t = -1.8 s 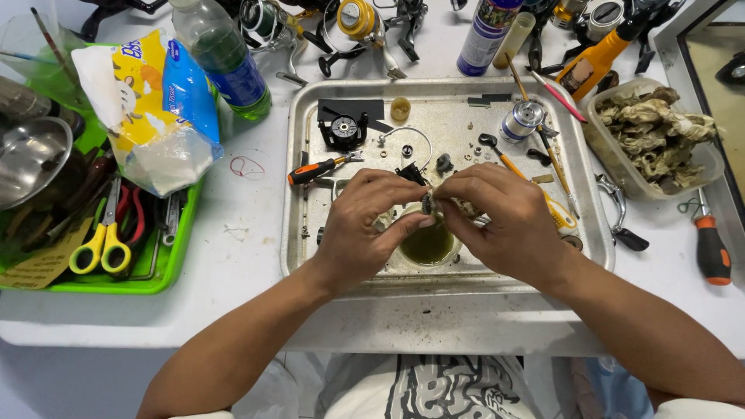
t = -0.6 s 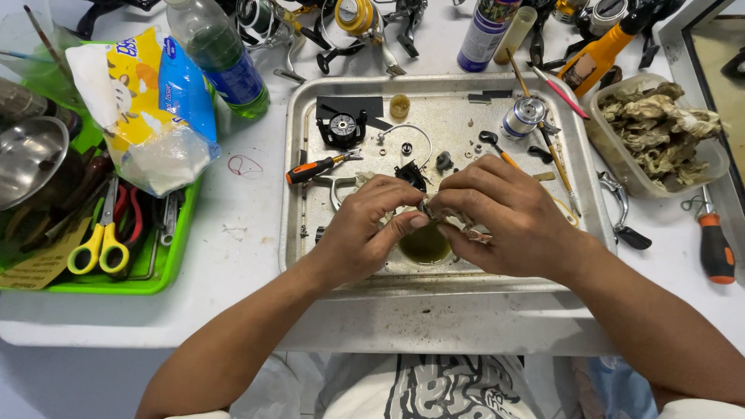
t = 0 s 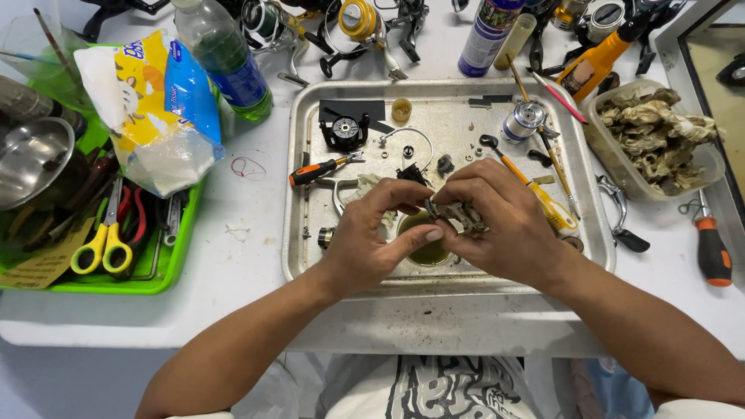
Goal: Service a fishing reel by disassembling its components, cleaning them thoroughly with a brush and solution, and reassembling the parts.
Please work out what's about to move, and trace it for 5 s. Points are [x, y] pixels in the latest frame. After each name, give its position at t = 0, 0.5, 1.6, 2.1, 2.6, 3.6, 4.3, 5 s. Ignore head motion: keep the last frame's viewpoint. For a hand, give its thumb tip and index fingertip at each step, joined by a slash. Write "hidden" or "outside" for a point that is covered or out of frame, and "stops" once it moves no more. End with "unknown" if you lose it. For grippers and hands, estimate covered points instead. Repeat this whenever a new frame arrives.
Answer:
left hand: [438, 232]/[430, 190] [427, 220]/[431, 199] [423, 212]/[423, 187] [421, 208]/[433, 199] [427, 215]/[433, 185] [421, 210]/[434, 200] stops
right hand: [431, 215]/[437, 198] [440, 203]/[436, 198] [431, 211]/[432, 195] [437, 205]/[434, 205] [433, 213]/[439, 195] [439, 204]/[435, 204] [430, 211]/[435, 192] [441, 203]/[436, 200]

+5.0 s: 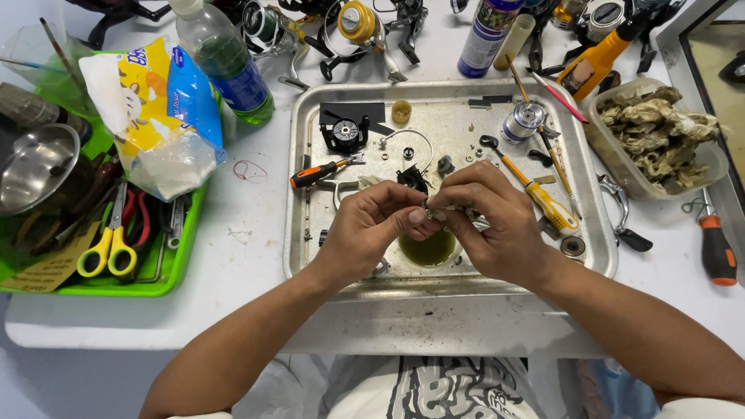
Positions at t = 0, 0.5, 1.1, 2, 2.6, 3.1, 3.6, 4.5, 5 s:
soiled tissue scrap: [458, 214] [449, 200] [440, 212] [465, 179] [605, 129] [641, 141] hidden hidden hidden
left hand: [423, 211]/[429, 199] [421, 206]/[427, 188] [423, 216]/[417, 190] [429, 219]/[431, 193] [418, 220]/[419, 191] [418, 223]/[419, 194] stops
right hand: [439, 205]/[434, 202] [461, 190]/[455, 182] [446, 206]/[457, 192] [471, 170]/[480, 160] [615, 121]/[616, 109] [637, 151]/[632, 144] [660, 129]/[659, 127] [652, 145]/[652, 133] [683, 147]/[662, 112]

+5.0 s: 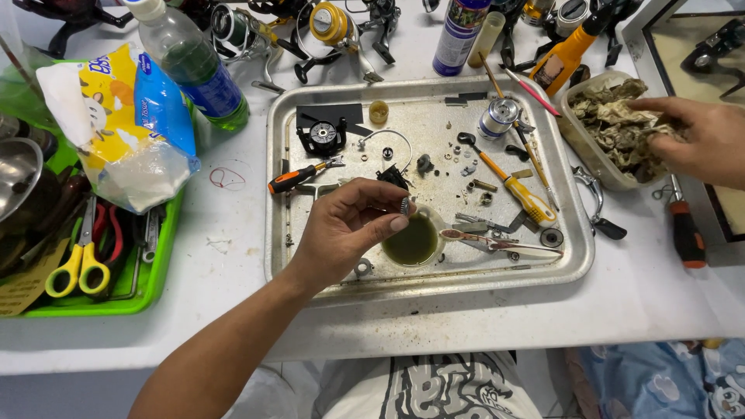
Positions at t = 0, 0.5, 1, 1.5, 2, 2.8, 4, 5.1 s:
small metal gear: [405, 206] [405, 206] [405, 205] [405, 205] [405, 203] [409, 209] [413, 211] [410, 222]
soiled tissue scrap: hidden hidden hidden hidden [680, 111] [513, 179] [444, 219] [423, 215]
left hand: [402, 223]/[404, 196] [402, 224]/[404, 197] [402, 223]/[404, 196] [401, 224]/[403, 197] [401, 222]/[403, 196] [413, 228]/[406, 192] [411, 223]/[409, 193] [413, 230]/[419, 207]
right hand: [654, 135]/[632, 103] [651, 134]/[646, 117] [629, 158]/[621, 145] [662, 157]/[656, 88] [669, 111]/[658, 83] [512, 177]/[503, 168] [431, 198]/[420, 201] [427, 213]/[419, 224]

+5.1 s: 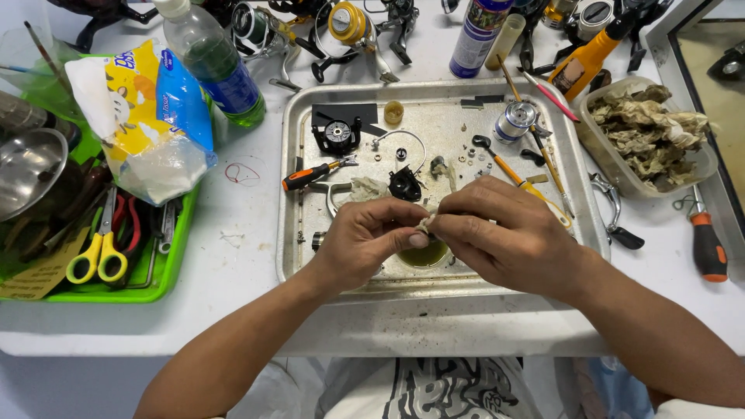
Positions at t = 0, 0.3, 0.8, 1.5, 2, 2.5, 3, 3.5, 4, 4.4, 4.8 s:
small metal gear: [421, 227] [422, 226] [424, 223] [426, 218] [424, 211] [423, 209] [421, 205] [418, 201] [419, 209] [410, 201] [402, 194]
soiled tissue scrap: [435, 221] [443, 222] [433, 220] [456, 223] [432, 204] [461, 221] [453, 230] [464, 205] [477, 202] [515, 164] [494, 201]
left hand: [424, 234]/[431, 212] [427, 236]/[433, 212] [430, 236]/[434, 211] [428, 231]/[422, 207] [422, 214]/[421, 193] [422, 221]/[418, 208] [425, 227]/[431, 226] [412, 210]/[411, 182] [406, 216]/[412, 192] [403, 212]/[404, 183] [401, 204]/[399, 181]
right hand: [440, 219]/[432, 230] [441, 216]/[435, 224] [438, 218]/[427, 225] [437, 212]/[435, 209] [436, 202]/[429, 205] [430, 209]/[431, 207] [438, 224]/[434, 223] [456, 202]/[449, 185] [468, 192]/[472, 172] [513, 146]/[509, 131] [458, 218]/[452, 182]

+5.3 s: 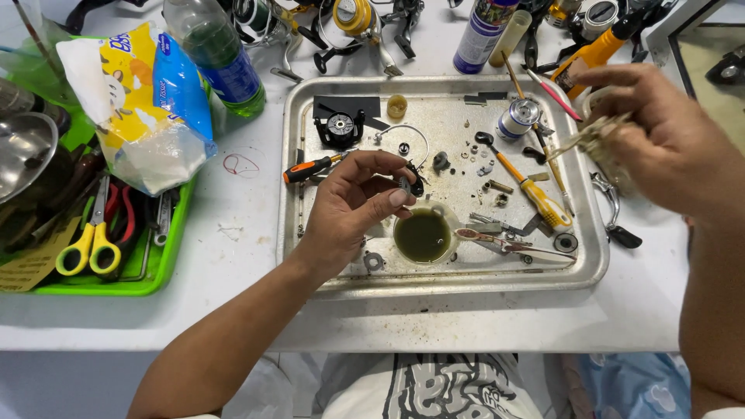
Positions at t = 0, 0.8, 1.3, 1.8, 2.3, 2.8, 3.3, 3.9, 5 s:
small metal gear: [404, 185] [399, 177] [400, 181] [398, 183] [397, 178] [384, 169] [390, 170] [398, 178] [431, 209]
soiled tissue scrap: [603, 140] [645, 123] hidden hidden hidden hidden hidden hidden hidden
left hand: [402, 197]/[399, 169] [399, 189]/[396, 163] [402, 194]/[397, 165] [403, 195]/[394, 159] [400, 189]/[394, 156] [387, 178]/[379, 145] [387, 179]/[379, 149] [391, 181]/[387, 152] [424, 212]/[422, 173]
right hand: [616, 131]/[577, 84] [634, 125]/[642, 90] [501, 201]/[503, 166] [439, 236]/[442, 232] [437, 219]/[446, 216] [426, 226]/[444, 223] [491, 189]/[493, 184] [669, 146]/[681, 136] [429, 227]/[429, 191]

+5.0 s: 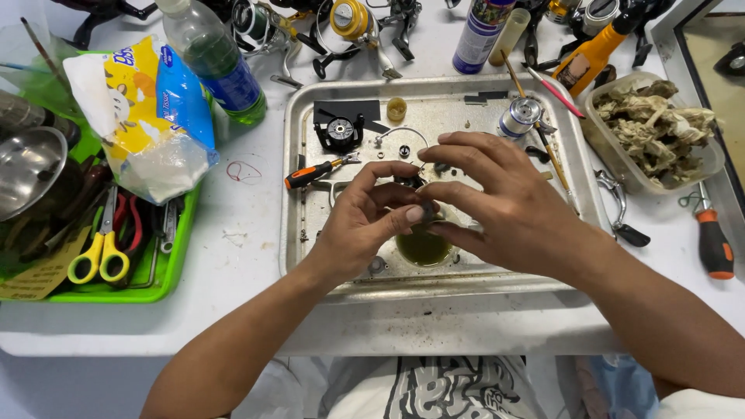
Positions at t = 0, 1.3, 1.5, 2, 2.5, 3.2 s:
crumpled white tissue: [376, 213] [376, 213] [376, 213] [377, 214] [377, 173] [412, 186]
left hand: [419, 214]/[417, 175] [384, 174]/[391, 163] [356, 148]/[389, 149] [372, 208]/[367, 194] [372, 173]/[364, 180] [416, 219]/[405, 186]
right hand: [426, 229]/[425, 193] [447, 177]/[448, 159] [449, 175]/[449, 159] [452, 175]/[451, 154] [450, 175]/[447, 156] [429, 188]/[431, 178]

